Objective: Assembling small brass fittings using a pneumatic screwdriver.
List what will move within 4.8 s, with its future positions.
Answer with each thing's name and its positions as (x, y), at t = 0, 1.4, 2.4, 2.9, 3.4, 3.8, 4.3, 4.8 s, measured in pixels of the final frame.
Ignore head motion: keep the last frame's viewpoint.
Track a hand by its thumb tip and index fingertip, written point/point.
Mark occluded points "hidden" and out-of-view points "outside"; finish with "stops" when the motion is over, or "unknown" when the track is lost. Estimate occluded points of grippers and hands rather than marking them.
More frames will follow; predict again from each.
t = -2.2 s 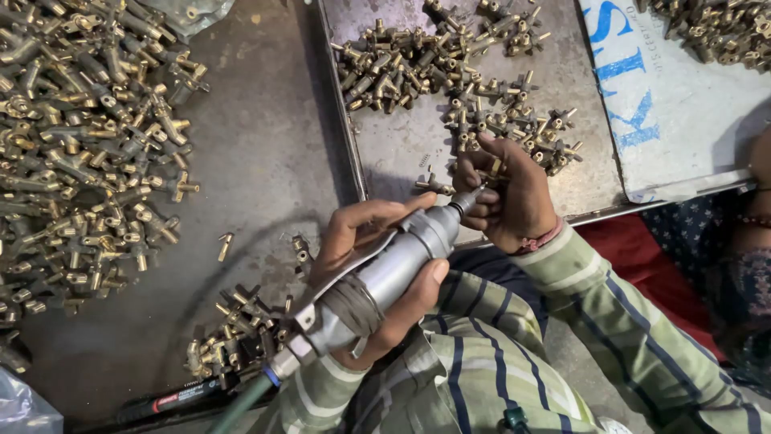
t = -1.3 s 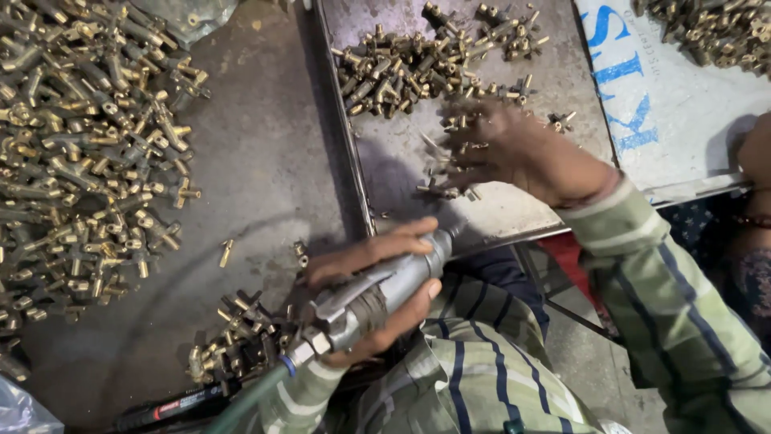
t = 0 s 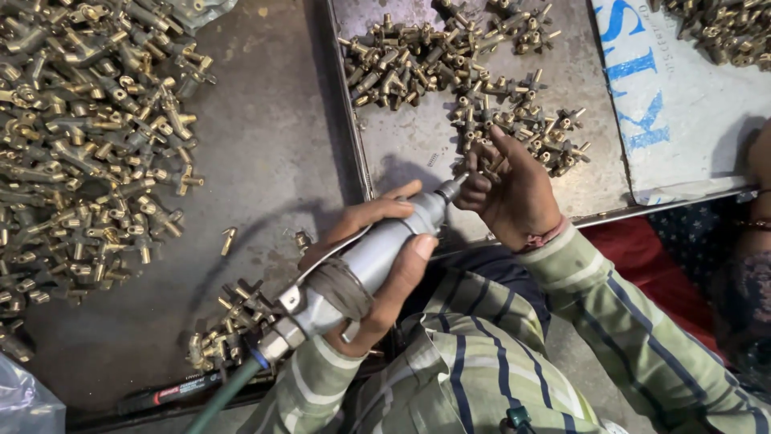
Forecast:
silver pneumatic screwdriver: (364, 268) (359, 253) (359, 258) (359, 258) (357, 260) (357, 260) (354, 262) (373, 288)
small brass fitting: hidden (469, 182) (490, 169) (478, 172) (478, 173) (480, 174) (479, 175) (490, 178)
left hand: (426, 245)/(411, 207) (402, 230)/(399, 204) (415, 240)/(403, 209) (414, 239)/(402, 201) (414, 239)/(401, 206) (415, 239)/(402, 204) (416, 241)/(403, 205) (443, 261)/(418, 220)
right hand: (499, 128)/(481, 165) (463, 166)/(470, 180) (508, 139)/(486, 158) (480, 140)/(472, 171) (475, 145)/(466, 182) (474, 143)/(472, 182) (474, 140)/(471, 178) (483, 143)/(479, 184)

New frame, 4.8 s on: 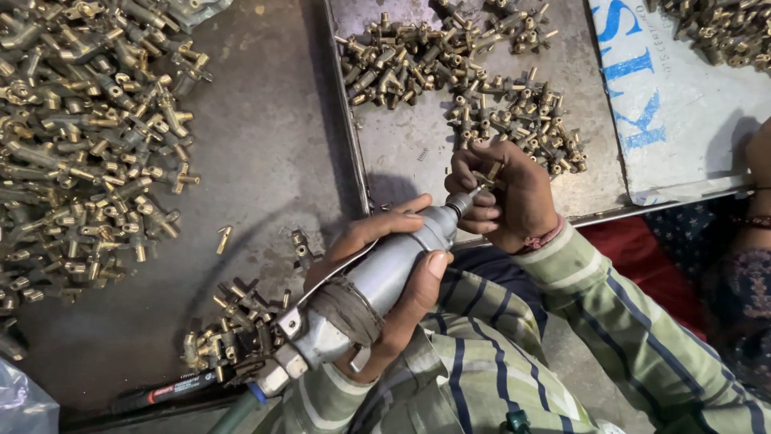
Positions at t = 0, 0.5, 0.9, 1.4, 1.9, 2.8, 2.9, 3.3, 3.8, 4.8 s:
silver pneumatic screwdriver: (371, 287) (361, 288) (367, 281) (372, 291) (372, 290) (377, 305) (379, 304) (381, 302) (363, 293) (372, 298)
small brass fitting: (489, 178) (490, 179) (485, 193) (491, 179) (492, 179) (492, 180) (493, 179) (493, 181) (496, 181) hidden
left hand: (442, 260)/(416, 220) (430, 261)/(410, 219) (429, 259)/(413, 215) (439, 266)/(415, 218) (440, 265)/(418, 220) (445, 283)/(418, 235) (449, 280)/(425, 236) (454, 280)/(429, 229) (436, 269)/(415, 226) (439, 283)/(422, 251)
right hand: (482, 143)/(478, 184) (485, 146)/(480, 186) (478, 151)/(471, 192) (483, 146)/(480, 183) (484, 146)/(479, 186) (480, 151)/(483, 188) (481, 151)/(481, 188) (481, 149)/(484, 189) (484, 150)/(487, 188) (357, 72)/(349, 34)

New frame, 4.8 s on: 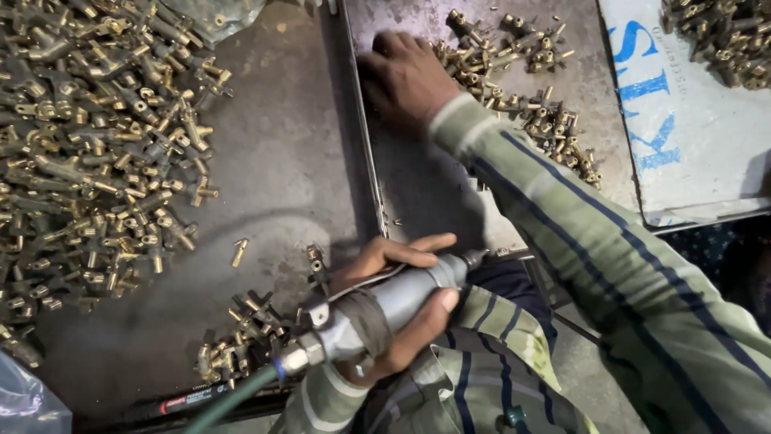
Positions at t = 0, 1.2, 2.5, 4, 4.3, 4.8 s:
silver pneumatic screwdriver: (383, 309) (350, 287) (387, 307) (363, 319) (346, 297) (389, 308)
bunch of brass fittings: (407, 84) (440, 173) stops
small brass fitting: hidden (458, 93) (510, 199) hidden hidden hidden
small brass fitting: hidden hidden (401, 151) (398, 128) (478, 157) (513, 195)
left hand: (449, 295)/(433, 263) (410, 270)/(405, 243) (454, 283)/(437, 245) (425, 305)/(406, 268) (411, 269)/(392, 248) (456, 284)/(440, 247)
right hand: (370, 87)/(364, 51) (473, 117)/(457, 114) (511, 153)/(499, 203) (417, 141)/(400, 118) (511, 132)/(488, 140) (509, 163)/(499, 199)

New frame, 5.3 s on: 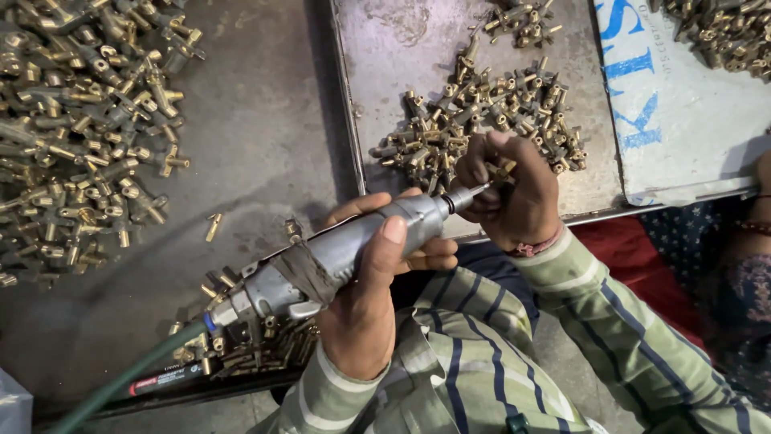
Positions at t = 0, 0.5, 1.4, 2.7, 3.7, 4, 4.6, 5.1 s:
silver pneumatic screwdriver: (340, 253) (341, 251) (336, 263) (339, 261) (363, 268) (350, 270) stops
small brass fitting: (414, 105) (414, 105) (425, 116) (494, 171) hidden hidden hidden hidden
small brass fitting: hidden hidden hidden hidden (409, 155) (417, 146) (486, 155) (496, 158)
left hand: (388, 227)/(384, 195) (386, 223)/(383, 193) (392, 243)/(387, 217) (391, 226)/(384, 195) (417, 253)/(412, 230) (403, 255)/(397, 230) (420, 236)/(401, 190) (421, 243)/(407, 200)
right hand: (503, 132)/(490, 178) (500, 138)/(485, 178) (430, 127)/(421, 112) (503, 134)/(481, 170) (408, 185)/(400, 163) (430, 160)/(432, 147) (500, 114)/(472, 148) (494, 115)/(488, 162)

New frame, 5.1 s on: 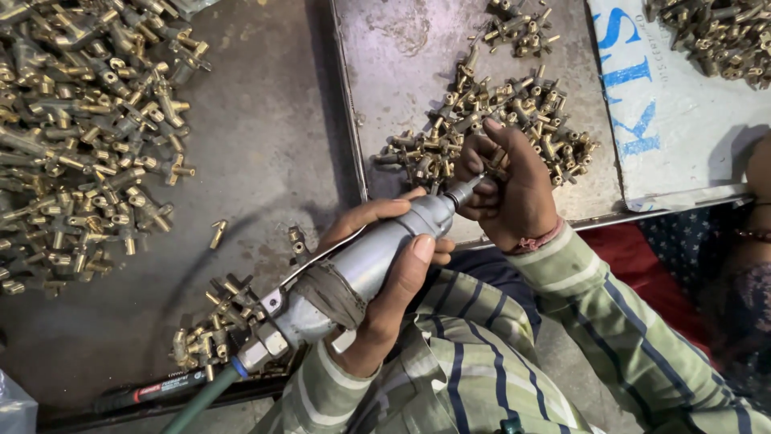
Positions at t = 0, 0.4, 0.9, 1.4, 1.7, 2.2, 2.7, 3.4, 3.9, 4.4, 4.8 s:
silver pneumatic screwdriver: (355, 268) (351, 269) (368, 262) (359, 280) (334, 274) (365, 273) (381, 304) (361, 290) (384, 292) (339, 295) (356, 271)
small brass fitting: (388, 159) (388, 159) (388, 159) (398, 153) (478, 138) (502, 166) (497, 172) (498, 175) (355, 118) hidden hidden
small brass fitting: hidden hidden hidden hidden (407, 142) (407, 142) (407, 142) (407, 142) (407, 142) (431, 149) (492, 155)
left hand: (423, 246)/(409, 204) (414, 246)/(399, 203) (424, 245)/(416, 211) (416, 266)/(407, 237) (391, 251)/(377, 213) (432, 253)/(416, 208) (455, 287)/(423, 250) (432, 270)/(407, 225) (444, 285)/(430, 242) (406, 273)/(387, 243) (426, 249)/(407, 206)
right hand: (494, 121)/(487, 168) (486, 132)/(481, 171) (460, 147)/(455, 153) (413, 160)/(407, 146) (483, 117)/(469, 134) (500, 130)/(487, 171) (491, 125)/(493, 181) (489, 141)/(488, 179) (539, 93)/(465, 60) (442, 142)/(437, 140) (505, 112)/(474, 157)

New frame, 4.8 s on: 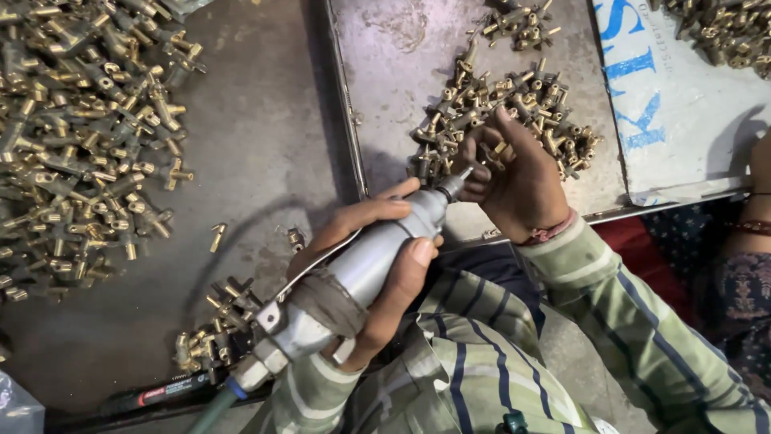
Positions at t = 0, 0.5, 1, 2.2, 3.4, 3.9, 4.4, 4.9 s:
silver pneumatic screwdriver: (354, 275) (367, 283) (386, 308) (334, 302) (346, 270) (359, 273) (384, 296) (332, 278)
small brass fitting: hidden hidden hidden (424, 161) (495, 177) hidden hidden hidden
small brass fitting: hidden hidden hidden hidden hidden hidden (461, 201) (491, 156)
left hand: (425, 252)/(405, 208) (437, 257)/(417, 214) (449, 284)/(432, 243) (403, 285)/(386, 252) (405, 247)/(388, 206) (419, 255)/(413, 222) (443, 298)/(441, 271) (397, 259)/(388, 221)
right hand: (505, 110)/(474, 155) (503, 117)/(485, 170) (483, 126)/(485, 173) (431, 178)/(422, 166) (496, 145)/(485, 182) (452, 164)/(466, 181) (463, 212)/(455, 199) (505, 146)/(490, 159)

